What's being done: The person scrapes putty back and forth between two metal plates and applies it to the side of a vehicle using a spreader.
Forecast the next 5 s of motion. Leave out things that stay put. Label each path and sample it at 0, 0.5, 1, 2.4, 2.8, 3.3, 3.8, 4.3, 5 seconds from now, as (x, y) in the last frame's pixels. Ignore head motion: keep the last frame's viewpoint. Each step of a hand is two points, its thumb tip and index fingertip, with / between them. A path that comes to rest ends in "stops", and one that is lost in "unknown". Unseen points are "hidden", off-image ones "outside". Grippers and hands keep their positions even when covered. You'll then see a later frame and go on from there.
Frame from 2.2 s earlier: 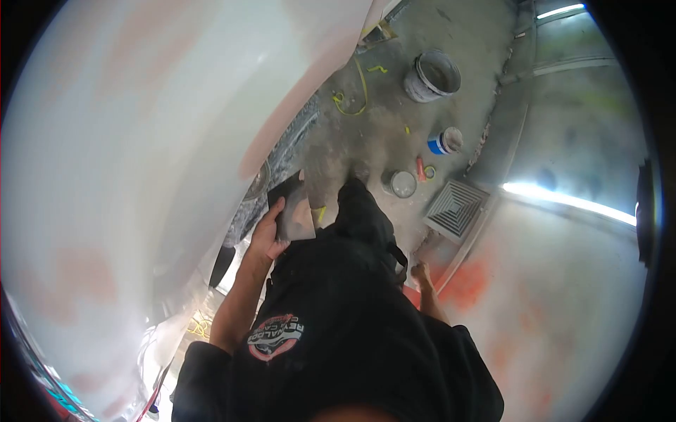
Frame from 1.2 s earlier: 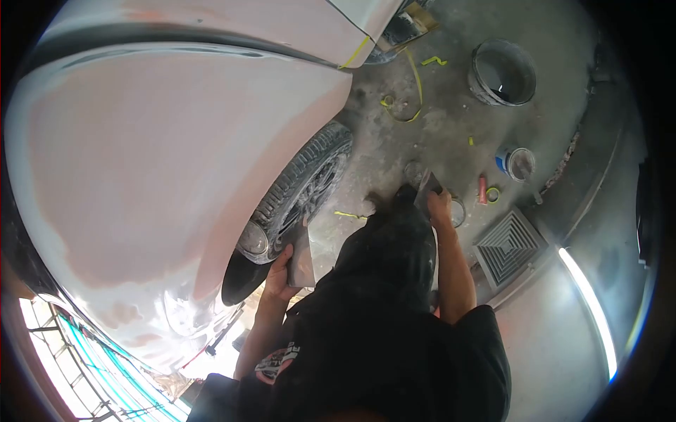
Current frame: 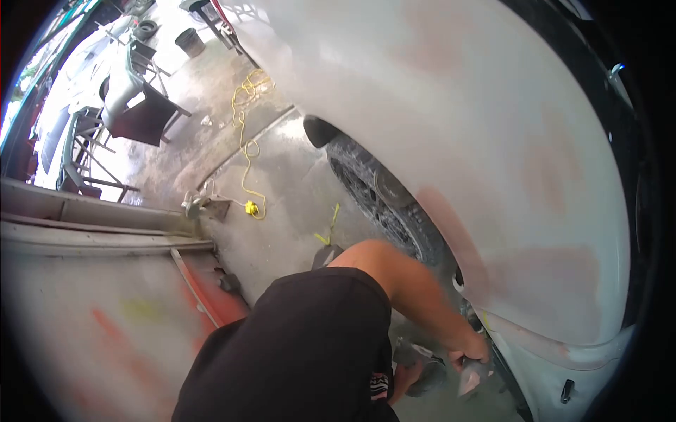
metal putty spreader plate: (474, 375) (444, 363) (409, 304) hidden (425, 349) (422, 312) (423, 318) (418, 310) (421, 307)
metal putty spreader plate: (428, 375) (416, 351) (390, 303) hidden (423, 321) (419, 322) (419, 326) (426, 322) (415, 328)
left hand: (483, 364)/(483, 367) (453, 360)/(452, 363) (417, 303)/(415, 307) (428, 356)/(427, 353) (428, 347)/(428, 342) (428, 305)/(427, 306) (425, 309)/(423, 316) (421, 306)/(413, 308) (423, 300)/(428, 304)
right hand: (405, 357)/(418, 352) (414, 353)/(414, 348) (409, 307)/(409, 301) (428, 311)/(429, 306) (428, 330)/(428, 323) (424, 327)/(425, 322) (420, 329)/(427, 326) (415, 328)/(422, 318) (406, 333)/(414, 328)

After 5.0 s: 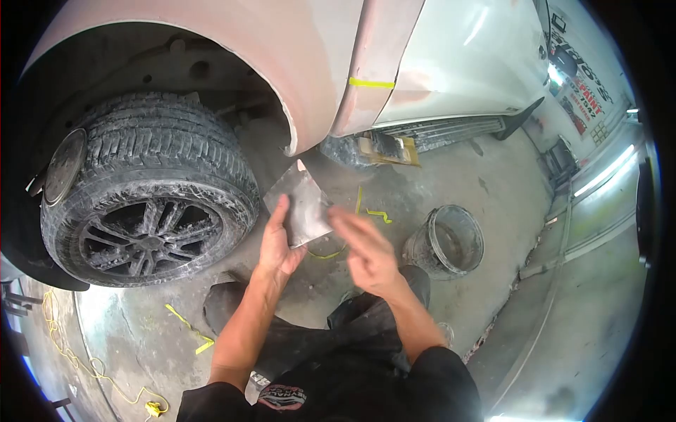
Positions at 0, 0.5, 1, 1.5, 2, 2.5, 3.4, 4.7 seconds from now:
metal putty spreader plate: (301, 205) (285, 202) (264, 208) (266, 245) (189, 256) (196, 243) (201, 238) (184, 211)
metal putty spreader plate: (340, 219) (355, 195) (339, 267) (338, 268) (371, 245) (352, 236) hidden (248, 198)
left hand: (282, 196)/(301, 189) (275, 204)/(287, 210) (246, 201)/(260, 202) (259, 241)/(264, 234) (185, 251)/(186, 250) (195, 238)/(194, 239) (192, 235)/(196, 234) (163, 204)/(187, 193)
right hand: (354, 247)/(335, 220) (361, 223)/(345, 192) (349, 273)/(328, 262) (352, 277)/(336, 263) (382, 250)/(366, 240) (367, 245)/(351, 232) (355, 236)/(341, 225) (286, 238)/(245, 236)

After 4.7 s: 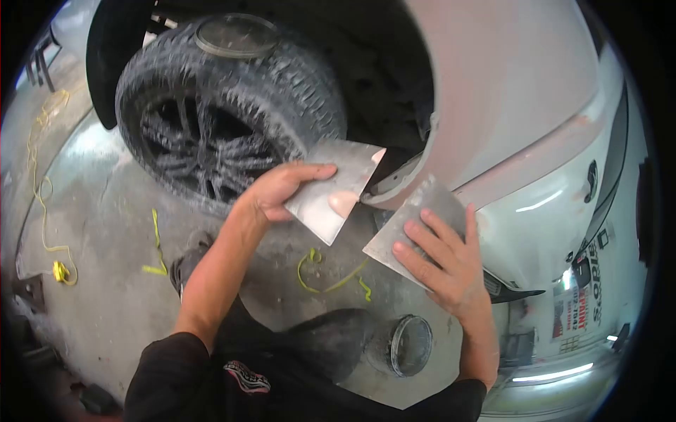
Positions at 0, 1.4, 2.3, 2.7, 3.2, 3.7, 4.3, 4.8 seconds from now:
metal putty spreader plate: (334, 188) (334, 204) (339, 206) (362, 199) (361, 197) (362, 227) (315, 230) (450, 68)
metal putty spreader plate: (418, 232) hidden (529, 97) (484, 182) (412, 270) (404, 267) (373, 264) (497, 130)
left hand: (330, 170)/(342, 179) (336, 193)/(344, 193) (343, 198)/(345, 196) (358, 194)/(363, 188) (349, 190)/(355, 189) (360, 222)/(358, 227) (320, 215)/(315, 226) (453, 36)/(427, 72)
right hand: (416, 267)/(400, 249) outside (525, 116)/(516, 92) (458, 245)/(463, 221) (401, 288)/(410, 268) (389, 292)/(390, 275) (381, 266)/(375, 259) (538, 169)/(498, 140)

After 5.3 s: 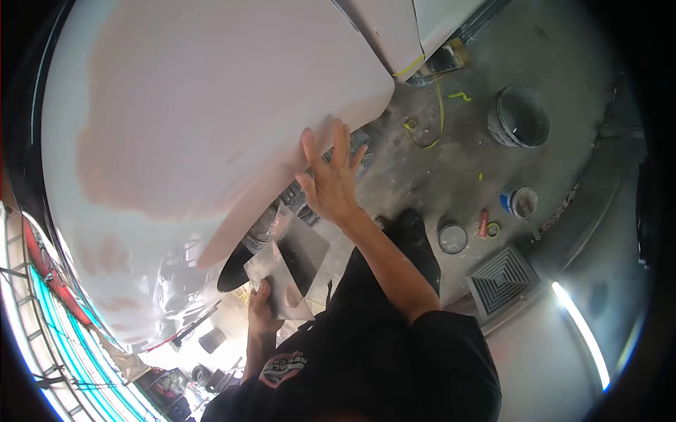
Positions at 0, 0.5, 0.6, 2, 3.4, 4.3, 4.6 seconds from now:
metal putty spreader plate: (277, 283) (325, 257) (330, 257) (295, 262) (265, 296) (282, 281) (267, 291)
metal putty spreader plate: (299, 246) (363, 223) (372, 215) (332, 132) (378, 168) (362, 118) (312, 155)
left hand: (262, 283)/(276, 268) (314, 255)/(324, 244) (317, 255)/(328, 244) (286, 258)/(303, 249) (255, 295)/(270, 284) (271, 279)/(285, 268) (256, 289)/(271, 277)
right hand: (297, 174)/(305, 133) (360, 249)/(360, 231) (378, 230)/(380, 213) (327, 149)/(333, 123) (374, 189)/(377, 171) (361, 131)/(361, 109) (309, 171)/(310, 144)

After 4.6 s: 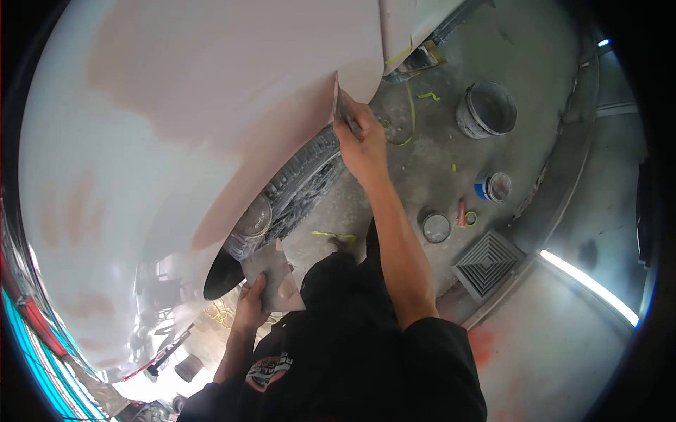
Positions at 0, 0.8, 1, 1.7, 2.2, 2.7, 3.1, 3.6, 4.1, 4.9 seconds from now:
metal putty spreader plate: (274, 277) (224, 314) (199, 317) (189, 330) (189, 335) (208, 328) (242, 305) (248, 296) (259, 287) (263, 274)
metal putty spreader plate: (341, 102) (207, 244) (217, 272) (261, 345) (253, 354) (327, 262) (363, 205) (374, 171) (391, 121) (378, 84)
left hand: (261, 274)/(276, 262) (213, 313)/(227, 298) (186, 322)/(196, 311) (183, 341)/(190, 326) (185, 342)/(192, 333) (195, 332)/(202, 314) (229, 302)/(243, 293) (234, 293)/(249, 284) (248, 280)/(259, 276) (250, 265)/(264, 264)
right hand: (337, 119)/(339, 92) (212, 262)/(200, 236) (237, 286)/(215, 270) (278, 350)/(245, 348) (280, 362)/(237, 357) (332, 268)/(333, 250) (368, 217)/(369, 206) (375, 181)/(375, 167) (393, 127)/(394, 112) (376, 98)/(377, 76)

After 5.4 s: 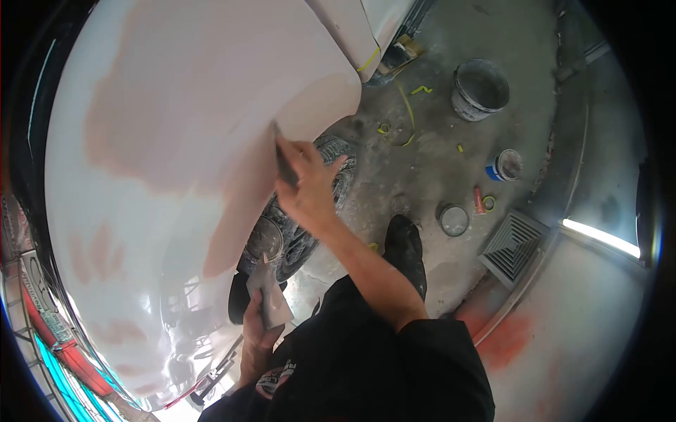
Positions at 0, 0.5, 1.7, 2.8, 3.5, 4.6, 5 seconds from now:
metal putty spreader plate: (268, 294) (294, 244) (290, 301) (272, 321) (267, 336) (381, 182) (437, 93)
metal putty spreader plate: (283, 156) (399, 214) (355, 176) (268, 255) hidden (467, 138) (486, 59)
left hand: (255, 290)/(267, 284) (278, 234)/(297, 226) (273, 299)/(288, 287) (259, 321)/(269, 310) (252, 336)/(263, 325) (367, 177)/(376, 169) (430, 84)/(432, 90)
right hand: (283, 176)/(279, 142) (418, 228)/(403, 209) (366, 175)/(361, 167) (267, 267)/(264, 258) (273, 279)/(257, 267) (478, 145)/(473, 135) (497, 59)/(489, 53)

